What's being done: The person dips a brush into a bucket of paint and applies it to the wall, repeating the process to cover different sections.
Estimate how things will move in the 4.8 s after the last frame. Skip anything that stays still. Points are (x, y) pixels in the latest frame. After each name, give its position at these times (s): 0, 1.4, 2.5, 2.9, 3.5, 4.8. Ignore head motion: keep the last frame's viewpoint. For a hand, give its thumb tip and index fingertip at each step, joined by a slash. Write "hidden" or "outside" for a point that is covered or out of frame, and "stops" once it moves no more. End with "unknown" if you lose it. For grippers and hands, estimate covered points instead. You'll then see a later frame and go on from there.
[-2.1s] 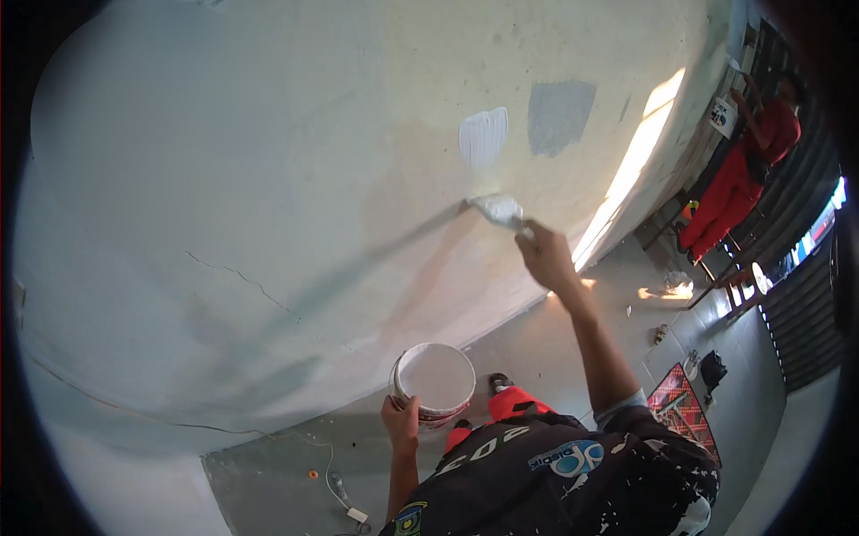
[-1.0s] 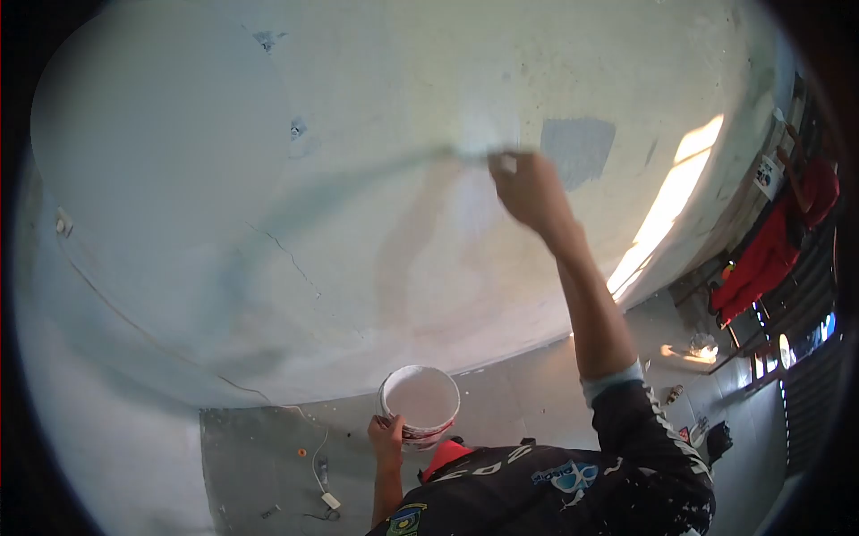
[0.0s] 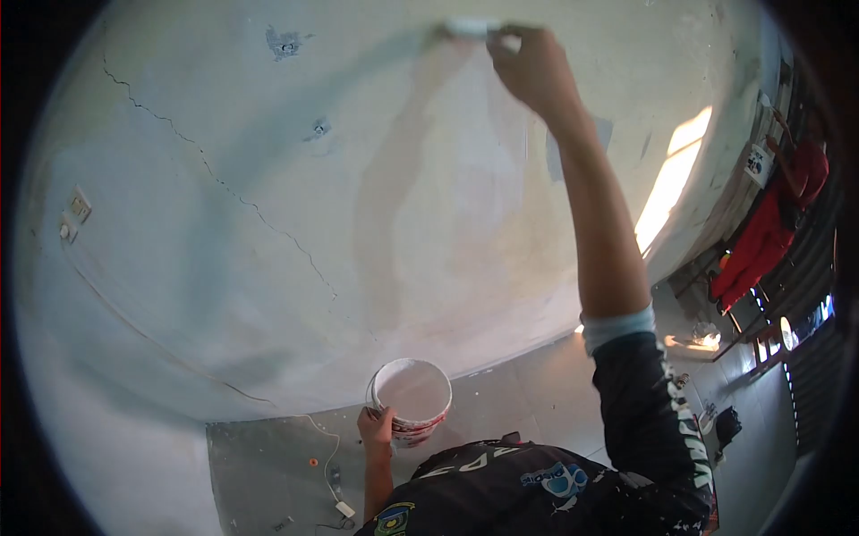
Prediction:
wide white paintbrush: (472, 29) (474, 194) (493, 143) outside outside (498, 124)
left hand: (390, 407)/(383, 410) (395, 408)/(389, 413) (395, 411)/(387, 415) (400, 408)/(392, 413) (403, 408)/(395, 412) (407, 410)/(400, 414)
right hand: (496, 39)/(498, 31) (481, 231)/(483, 207) (528, 150)/(525, 140) (485, 13)/(481, 3) outside (538, 129)/(533, 129)

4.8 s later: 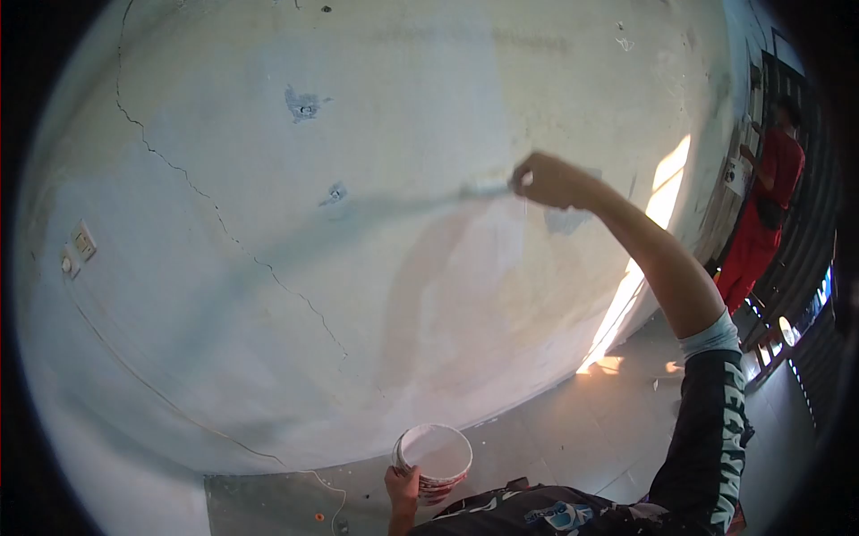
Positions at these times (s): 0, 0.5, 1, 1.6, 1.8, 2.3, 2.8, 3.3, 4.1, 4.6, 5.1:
white paint bucket with red label: (434, 460) (446, 454) (469, 453) (488, 448) (487, 449) (479, 459) (479, 461) (472, 466) (466, 472) (467, 470) (474, 468)
wide white paintbrush: (489, 190) (507, 224) (520, 250) (527, 205) (530, 189) (527, 219) (512, 299) (515, 264) (518, 300) (515, 316) (517, 384)
left hand: (415, 465)/(408, 469) (429, 462)/(420, 465) (449, 458)/(440, 465) (466, 461)/(459, 466) (466, 461)/(458, 465) (459, 472)/(452, 478) (459, 477)/(451, 483) (456, 484)/(446, 483) stops
right hand: (525, 192)/(521, 192) (541, 19)/(537, 17) (540, 254)/(538, 250) (562, 77)/(559, 64) (538, 222)/(536, 202) (538, 220)/(540, 210) (514, 323)/(515, 306) (525, 276)/(526, 265) (528, 305)/(527, 296) (518, 334)/(518, 320) (539, 387)/(534, 382)

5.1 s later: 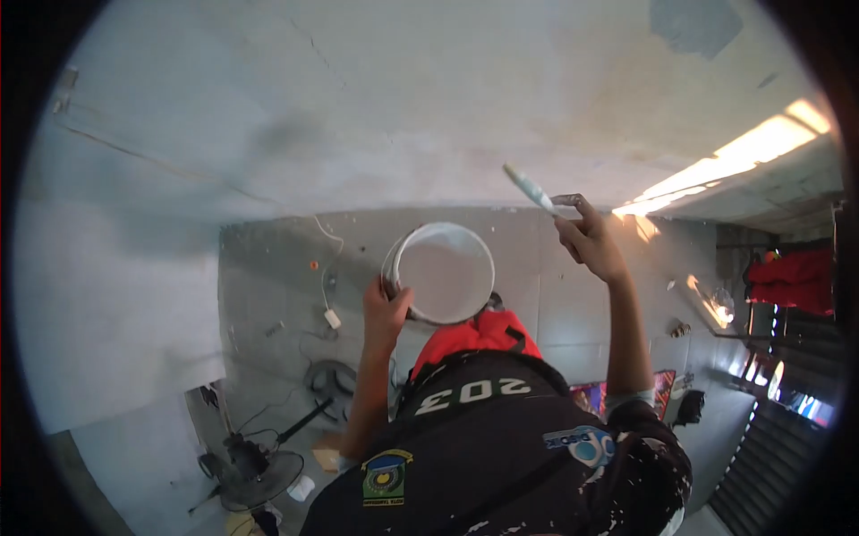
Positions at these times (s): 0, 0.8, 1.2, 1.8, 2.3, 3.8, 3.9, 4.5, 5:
white paint bucket with red label: (442, 273) (444, 303) (441, 299) (431, 289) (450, 252) (461, 213) (459, 214) (454, 229) (453, 235)
wide white paintbrush: (536, 193) (433, 295) (434, 291) (440, 290) (490, 270) (561, 137) (547, 160) (562, 140) (534, 178)
left hand: (405, 289)/(397, 283) (410, 310)/(408, 299) (410, 307)/(405, 299) (401, 299)/(398, 289) (418, 266)/(412, 260) (432, 224)/(419, 225) (431, 226)/(416, 227) (425, 240)/(412, 240) (425, 248)/(410, 247)
right hand: (559, 213)/(557, 203) (448, 304)/(436, 295) (448, 307)/(446, 303) (463, 284)/(464, 275) (523, 277)/(515, 286) (566, 151)/(562, 157) (549, 169)/(547, 176) (564, 156)/(560, 164) (536, 185)/(533, 193)

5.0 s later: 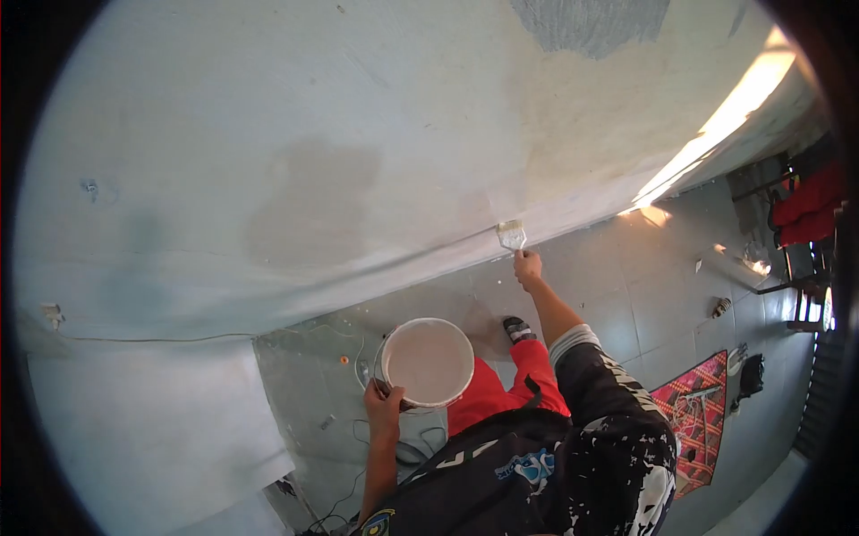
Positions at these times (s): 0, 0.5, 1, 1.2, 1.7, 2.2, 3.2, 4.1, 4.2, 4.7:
white paint bucket with red label: (427, 362) (421, 362) (422, 368) (423, 366) (429, 357) (434, 358) (428, 364) (445, 354) stops
wide white paintbrush: (513, 237) (502, 195) (499, 238) (495, 216) (518, 182) (539, 199) (543, 207) (541, 209) (547, 197) (544, 190)
left hand: (402, 385)/(390, 385) (397, 386)/(386, 389) (396, 391)/(385, 393) (400, 390)/(387, 392) (403, 379)/(392, 384) (407, 379)/(395, 381) (406, 387)/(395, 387) (416, 376)/(403, 377) (415, 375)/(403, 376) (421, 373)/(408, 371)
right hand: (517, 245)/(517, 254) (510, 223)/(507, 235) (502, 245)/(502, 257) (500, 230)/(499, 243) (527, 208)/(525, 217) (545, 206)/(544, 221) (548, 216)/(547, 231) (546, 215)/(546, 228) (556, 204)/(555, 220) (554, 203)/(556, 216)

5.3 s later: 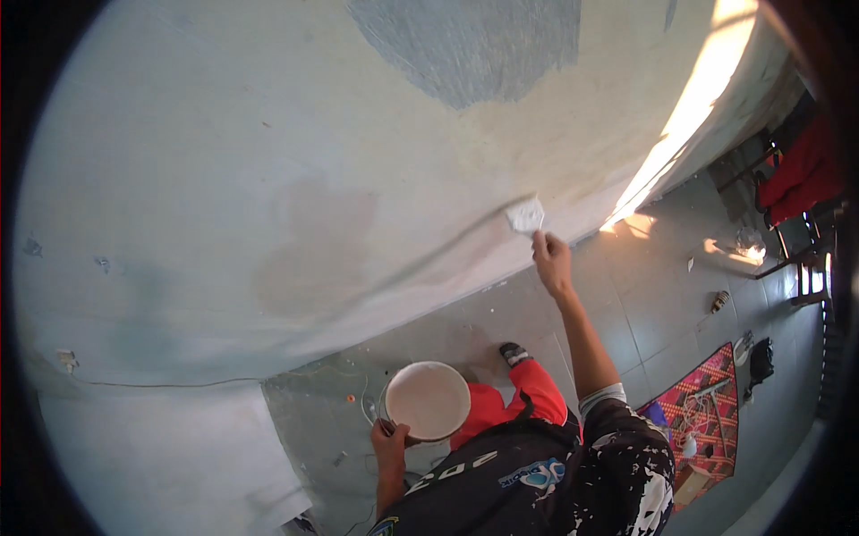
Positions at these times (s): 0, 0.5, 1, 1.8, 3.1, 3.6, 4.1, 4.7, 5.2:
white paint bucket with red label: (427, 402) (438, 398) (457, 426) (453, 479) (438, 474) (453, 440) (466, 393) (474, 350) (437, 359)
wide white paintbrush: (528, 217) (524, 249) (478, 421) (463, 456) (451, 467) (488, 444) (498, 405) (509, 333) (290, 13)
left hand: (405, 423)/(394, 425) (415, 421)/(403, 422) (437, 441)/(430, 433) (436, 490)/(430, 486) (422, 484)/(413, 485) (433, 455)/(425, 454) (439, 408)/(430, 410) (449, 364)/(440, 368) (411, 373)/(406, 375)
right hand: (537, 230)/(536, 248) (537, 256)/(541, 267) (506, 421)/(501, 412) (475, 462)/(473, 455) (466, 463)/(467, 456) (518, 439)/(519, 450) (532, 403)/(533, 414) (540, 346)/(541, 358) (383, 84)/(409, 43)

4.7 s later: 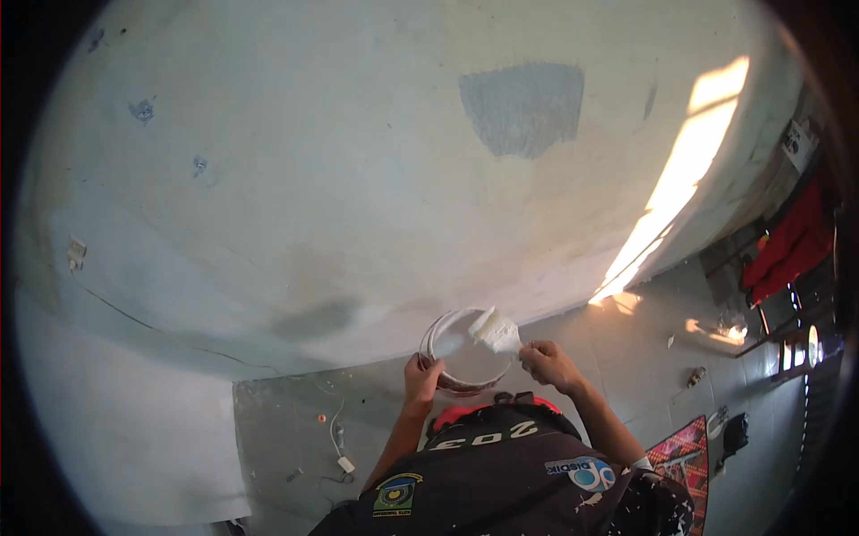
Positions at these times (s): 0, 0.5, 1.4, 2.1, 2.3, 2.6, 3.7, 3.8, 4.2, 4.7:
white paint bucket with red label: (467, 351) (432, 358) (410, 364) (402, 366) (401, 366) (404, 368) (420, 366) (422, 365) (435, 364) (451, 367)
wide white paintbrush: (499, 334) (450, 76) (476, 50) (498, 253) (454, 112) (438, 92) (512, 237) (511, 271) (533, 35) (527, 256)
left hand: (444, 360)/(435, 363) (407, 366)/(401, 369) (387, 368)/(381, 370) (380, 371)/(374, 371) (381, 370)/(374, 372) (383, 371)/(375, 373) (400, 371)/(393, 371) (399, 371)/(391, 371) (413, 372)/(406, 374) (428, 374)/(419, 376)
right hand: (524, 348)/(523, 360) (482, 120)/(492, 108) (497, 73)/(513, 64) (506, 264)/(515, 261) (474, 139)/(491, 134) (461, 129)/(473, 117) (521, 248)/(529, 247) (522, 270)/(530, 271) (556, 48)/(564, 46) (539, 264)/(543, 261)

